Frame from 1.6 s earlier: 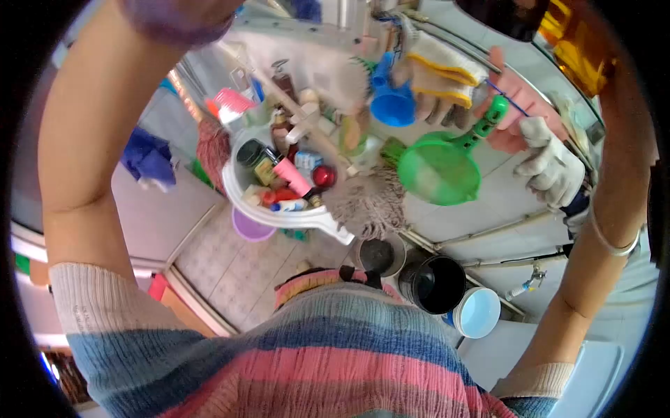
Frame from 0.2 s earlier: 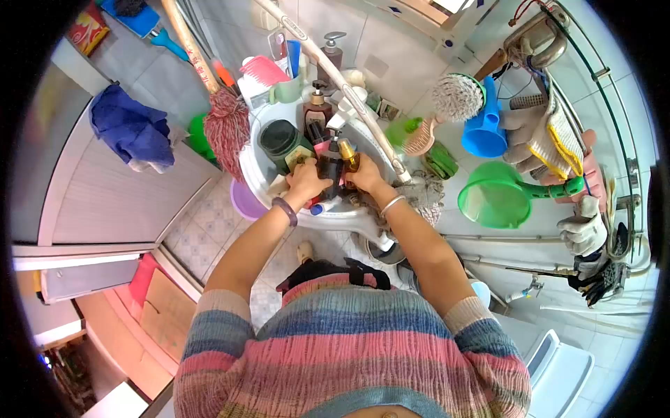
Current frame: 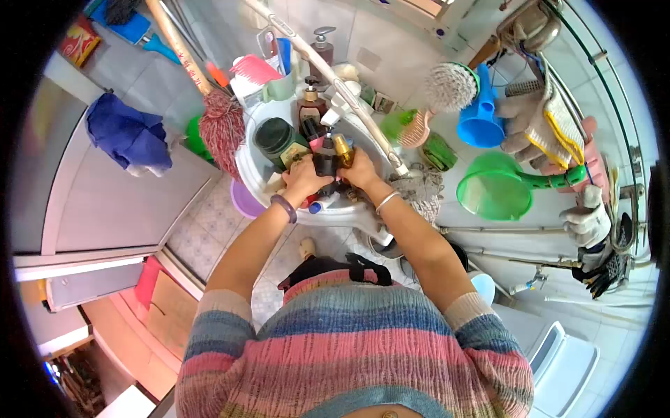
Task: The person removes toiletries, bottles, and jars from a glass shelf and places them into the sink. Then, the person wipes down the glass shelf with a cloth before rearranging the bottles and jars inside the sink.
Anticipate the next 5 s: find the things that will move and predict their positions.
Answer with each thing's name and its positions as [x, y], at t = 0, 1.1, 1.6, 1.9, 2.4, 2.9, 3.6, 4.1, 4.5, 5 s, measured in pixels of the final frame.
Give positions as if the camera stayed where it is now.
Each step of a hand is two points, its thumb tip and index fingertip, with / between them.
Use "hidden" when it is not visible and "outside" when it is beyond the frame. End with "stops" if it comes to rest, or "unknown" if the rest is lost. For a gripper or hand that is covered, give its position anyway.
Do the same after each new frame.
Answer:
dark pump bottle: [326, 160] [318, 175] stops
amber bottle with gold cap: [343, 152] [339, 183] stops
grey cleaning cloth: hidden [442, 218] hidden hidden [547, 20] [559, 30] [586, 32] [591, 43] [586, 59] [581, 41]
left hand: [331, 181]/[310, 158] [423, 212]/[432, 196] [579, 177]/[602, 162] unknown
right hand: [338, 172]/[355, 145] [427, 248]/[457, 210] unknown

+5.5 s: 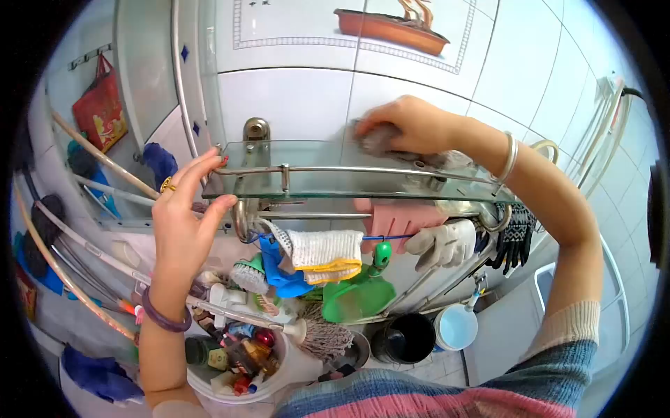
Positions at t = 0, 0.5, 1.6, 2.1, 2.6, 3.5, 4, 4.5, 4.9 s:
grey cleaning cloth: [403, 152] [426, 159] [384, 155] [365, 154] stops
small metal key-shaped piece: [435, 182] [435, 182] [435, 182] [435, 182] [435, 182] hidden hidden [359, 349] [328, 358]
right hand: [390, 146]/[362, 134] [447, 160]/[418, 165] unknown

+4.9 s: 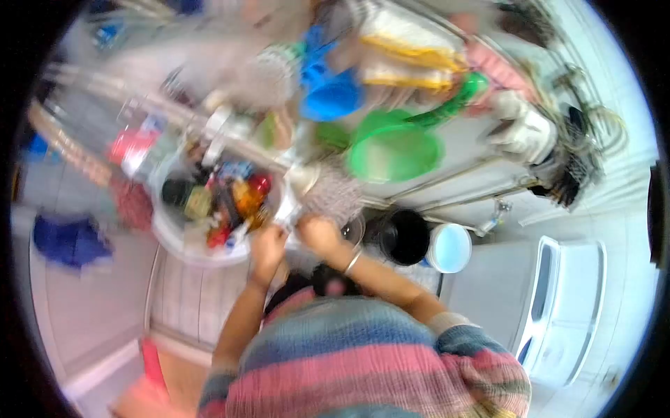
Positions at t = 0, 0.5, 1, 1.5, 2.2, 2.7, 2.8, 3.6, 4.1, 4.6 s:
small metal key-shaped piece: [339, 225] [301, 230] stops
left hand: [288, 231]/[283, 230] [274, 235]/[272, 233] [312, 217]/[312, 213] [440, 194]/[447, 190] [594, 147]/[589, 145] [592, 143]/[588, 144] [592, 142]/[589, 144] [260, 209]/[270, 197] [265, 193]/[268, 177] unknown
right hand: [301, 228]/[306, 225] [378, 190]/[382, 179] [602, 139]/[602, 136] [598, 134]/[597, 133] [597, 138]/[601, 137] [597, 141]/[603, 142] [599, 152]/[607, 152] [311, 231]/[312, 230] [326, 225]/[326, 221] [454, 230]/[455, 225]

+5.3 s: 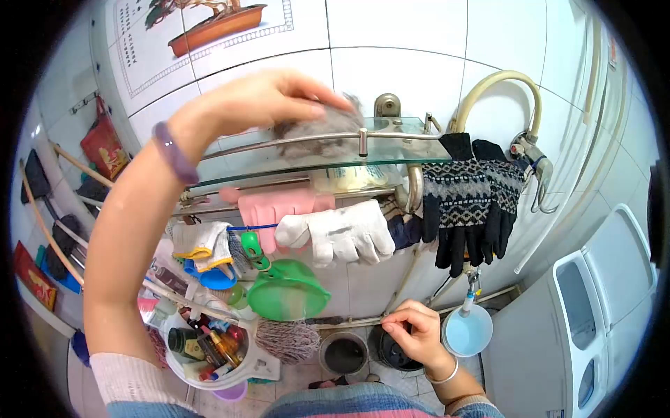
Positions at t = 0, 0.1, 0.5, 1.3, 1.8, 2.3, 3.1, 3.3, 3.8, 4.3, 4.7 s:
grey cleaning cloth: [319, 131] [319, 141] [244, 156] [212, 165] [201, 164] [195, 159] [388, 130] [353, 128] [386, 130] [368, 114] [346, 120]
left hand: [315, 115]/[337, 110] [316, 136]/[345, 132] [242, 152]/[261, 153] [195, 163]/[215, 162] [181, 161]/[201, 164] [178, 158]/[184, 157] [387, 117]/[411, 124] [338, 118]/[374, 128] [384, 116]/[404, 121] [372, 92]/[394, 86] [344, 103]/[369, 102]
right hand: [384, 326]/[386, 322] [385, 325]/[386, 321] [398, 318]/[401, 315] [391, 315]/[393, 313] [382, 320]/[385, 319] [366, 315]/[368, 316] [413, 314]/[416, 309] [434, 309]/[437, 304] [425, 309]/[429, 303] [465, 309]/[468, 306] [455, 304]/[457, 301]

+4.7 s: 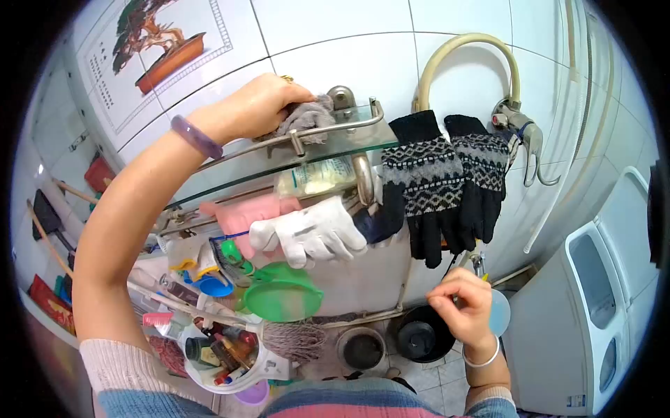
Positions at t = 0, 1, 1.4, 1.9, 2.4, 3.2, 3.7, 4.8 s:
grey cleaning cloth: [307, 120] [321, 66] outside [362, 109] [397, 57] [404, 138] [403, 139] [444, 119]
left hand: [291, 106]/[315, 100] [309, 31]/[327, 36] outside [268, 179]/[286, 148] [271, 186]/[287, 152] [286, 189]/[296, 149] [286, 190]/[296, 149] [280, 187]/[292, 149]
right hand: [429, 297]/[432, 294] [396, 288]/[399, 276] [430, 8]/outside [402, 101]/[356, 103] [423, 54]/[410, 41] [435, 156]/[383, 116] [434, 162]/[391, 124] [452, 85]/[437, 81]

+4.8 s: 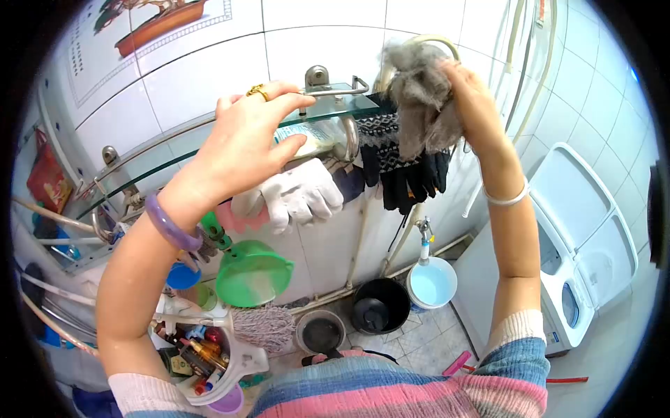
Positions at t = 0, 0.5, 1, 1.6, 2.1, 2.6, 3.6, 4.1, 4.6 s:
grey cleaning cloth: [421, 92] [359, 124] [384, 150] [348, 94] [175, 130] [236, 116] [392, 157] [331, 94] [286, 99]
left hand: [295, 136]/[306, 105] [293, 144]/[304, 105] [289, 148]/[300, 104] [233, 120]/[249, 78] [88, 181]/[81, 144] [88, 194]/[81, 160] [159, 180]/[162, 137] [165, 181]/[166, 134] [165, 179]/[167, 131]
right hand: [432, 70]/[416, 66] [369, 141]/[350, 101] [373, 133]/[357, 100] [363, 101]/[340, 72] [155, 163]/[146, 149] [248, 123]/[219, 109] [378, 114]/[363, 97] [287, 79]/[300, 90] [258, 100]/[265, 110]

